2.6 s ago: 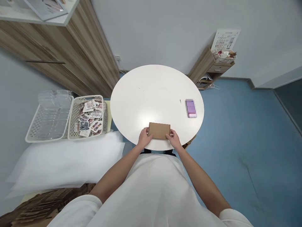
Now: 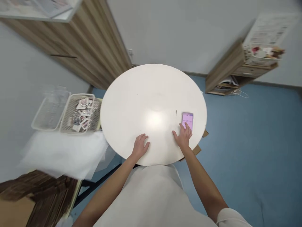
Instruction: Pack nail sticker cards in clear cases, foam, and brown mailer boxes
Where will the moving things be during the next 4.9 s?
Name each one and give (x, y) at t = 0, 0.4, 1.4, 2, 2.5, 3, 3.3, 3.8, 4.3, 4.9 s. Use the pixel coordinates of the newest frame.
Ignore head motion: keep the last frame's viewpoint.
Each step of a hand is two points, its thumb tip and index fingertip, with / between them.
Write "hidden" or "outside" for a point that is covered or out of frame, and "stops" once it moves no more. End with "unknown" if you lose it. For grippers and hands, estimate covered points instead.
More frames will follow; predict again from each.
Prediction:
dark blue nail sticker card: hidden hidden (77, 121) (77, 121) (117, 137) (141, 145) (143, 148) (136, 141) (119, 136) (117, 133)
left hand: (148, 142)/(149, 137) (114, 139)/(113, 135) (71, 124)/(70, 123) (70, 121)/(72, 120) (110, 138)/(113, 138) (136, 147)/(138, 147) (139, 147)/(141, 146) (132, 150)/(131, 140) (116, 144)/(116, 134) (114, 144)/(114, 133)
right hand: (174, 131)/(180, 124) (134, 130)/(134, 121) (80, 122)/(80, 118) (77, 119)/(77, 116) (119, 139)/(123, 132) (145, 148)/(147, 144) (148, 144)/(148, 142) (141, 144)/(143, 141) (124, 141)/(125, 136) (117, 144)/(121, 135)

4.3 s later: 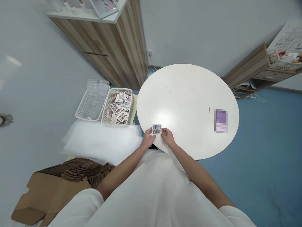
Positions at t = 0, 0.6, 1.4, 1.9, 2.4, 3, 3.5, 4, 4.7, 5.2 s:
dark blue nail sticker card: (157, 129) (154, 127) (151, 118) stops
clear hinged plastic case: hidden hidden hidden hidden hidden hidden hidden (90, 92) (89, 93) (93, 116)
left hand: (155, 136)/(153, 128) (151, 137)/(149, 127) (148, 127)/(146, 118) (148, 130)/(144, 121) (146, 147)/(144, 142) (114, 159)/(113, 153) (100, 136)/(102, 132) (92, 98)/(88, 94) (89, 96)/(86, 93) (86, 122)/(89, 119)
right hand: (162, 134)/(161, 130) (155, 137)/(157, 128) (152, 129)/(154, 121) (155, 133)/(156, 124) (166, 145)/(163, 142) (134, 148)/(133, 146) (114, 123)/(114, 120) (97, 95)/(94, 90) (92, 93)/(90, 91) (91, 110)/(93, 108)

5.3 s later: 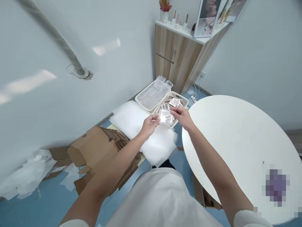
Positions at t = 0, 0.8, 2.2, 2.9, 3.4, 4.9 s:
clear hinged plastic case: (166, 117) (211, 179) (249, 186) (246, 183) (244, 176) (226, 170)
left hand: (160, 120)/(159, 117) (209, 182)/(201, 169) (236, 191)/(241, 172) (234, 189)/(237, 169) (236, 173)/(233, 167) (214, 170)/(216, 162)
right hand: (171, 112)/(169, 110) (225, 187)/(221, 180) (252, 198)/(250, 189) (246, 194)/(250, 183) (244, 188)/(246, 178) (225, 183)/(229, 172)

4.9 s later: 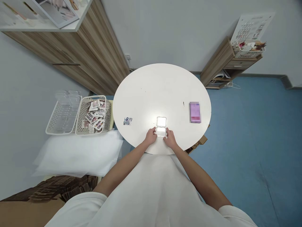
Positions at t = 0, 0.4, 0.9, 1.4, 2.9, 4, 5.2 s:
dark blue nail sticker card: (128, 121) (128, 121) (128, 121) (128, 120) (159, 129) (161, 126) (148, 142)
clear hinged plastic case: (161, 129) (161, 126) (162, 122) (160, 122) (160, 122) (161, 122) (148, 141)
left hand: (156, 136)/(156, 128) (156, 139)/(156, 130) (157, 136)/(157, 127) (125, 128)/(124, 121) (155, 134)/(156, 124) (156, 128)/(156, 124) (143, 141)/(146, 136)
right hand: (165, 138)/(166, 128) (165, 138)/(164, 130) (165, 135)/(167, 126) (138, 131)/(140, 120) (161, 134)/(163, 124) (164, 128)/(166, 121) (156, 138)/(156, 135)

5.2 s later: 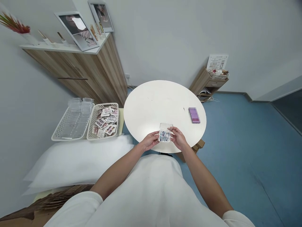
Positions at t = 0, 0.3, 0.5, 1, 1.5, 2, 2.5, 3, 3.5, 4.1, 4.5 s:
dark blue nail sticker card: (165, 136) (165, 136) (166, 134) (173, 133) (172, 132) (148, 128) (133, 120) stops
clear hinged plastic case: (165, 134) (165, 136) (166, 134) (174, 133) (172, 132) (148, 127) (133, 119) stops
left hand: (160, 136)/(161, 132) (160, 136)/(161, 132) (161, 134)/(162, 131) (169, 132)/(170, 130) (171, 137)/(170, 138) (146, 132)/(143, 129) (132, 122)/(130, 120) (132, 122)/(130, 120) (132, 132)/(129, 129) (124, 161)/(123, 158) (110, 173)/(109, 168)
right hand: (172, 130)/(171, 129) (173, 132)/(171, 130) (174, 134)/(172, 131) (179, 135)/(179, 132) (177, 134)/(177, 131) (152, 131)/(153, 128) (137, 124)/(136, 120) (136, 125)/(138, 120) (142, 131)/(144, 125) (136, 148)/(132, 145) (132, 157)/(127, 156)

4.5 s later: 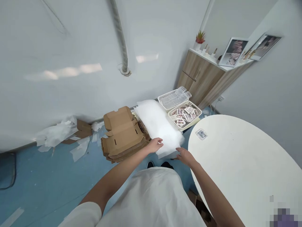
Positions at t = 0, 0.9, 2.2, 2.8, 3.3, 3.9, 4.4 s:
white foam sheet: (158, 126) (156, 123) (156, 121) (156, 118) (156, 117) (155, 119) (156, 121)
left hand: (163, 145)/(164, 142) (165, 129)/(161, 126) (163, 124)/(164, 127) (165, 124)/(165, 126) (165, 123)/(166, 126) (165, 127)/(163, 125) (168, 133)/(165, 125)
right hand: (178, 155)/(175, 150) (165, 132)/(165, 126) (166, 127)/(165, 127) (166, 126)/(167, 126) (165, 124)/(166, 125) (169, 123)/(168, 126) (167, 125)/(168, 121)

